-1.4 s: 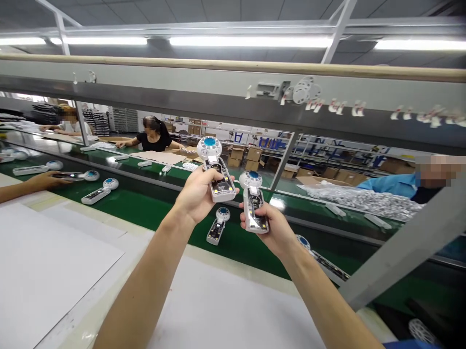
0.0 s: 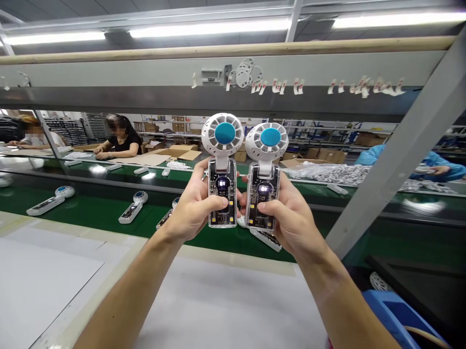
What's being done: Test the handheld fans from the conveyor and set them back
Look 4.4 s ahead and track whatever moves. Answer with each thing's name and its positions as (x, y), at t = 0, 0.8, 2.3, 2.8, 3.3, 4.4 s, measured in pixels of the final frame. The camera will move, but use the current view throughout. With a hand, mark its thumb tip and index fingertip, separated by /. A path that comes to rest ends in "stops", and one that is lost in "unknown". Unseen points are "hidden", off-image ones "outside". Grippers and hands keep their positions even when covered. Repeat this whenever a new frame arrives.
white handheld fan with blue center: (222, 174) (222, 175) (141, 183) (219, 197) (218, 214) (194, 215)
white handheld fan with blue center: (264, 178) (266, 179) hidden (264, 196) (257, 225) (231, 227)
white handheld fan with blue center: (262, 237) (262, 237) (262, 237) (262, 237) (262, 237) (187, 225)
left hand: (236, 199)/(223, 161) (235, 199)/(221, 164) (185, 170)/(176, 174) (236, 200)/(231, 189) (226, 211)/(215, 205) (175, 197)/(173, 200)

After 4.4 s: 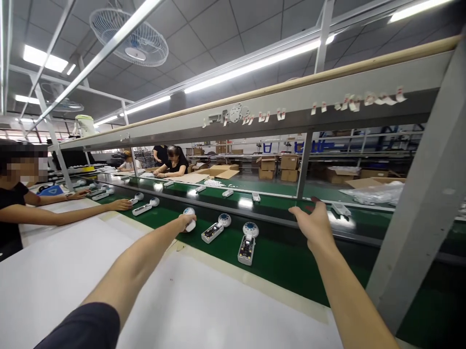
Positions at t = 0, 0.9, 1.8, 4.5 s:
white handheld fan with blue center: (189, 220) (234, 204) (227, 202) (248, 213)
left hand: (201, 209)/(200, 212) (258, 225)/(251, 198) (245, 226)/(244, 195) (227, 209)/(233, 198)
right hand: (291, 204)/(310, 197) (251, 190)/(265, 175) (249, 192)/(263, 169) (245, 217)/(249, 209)

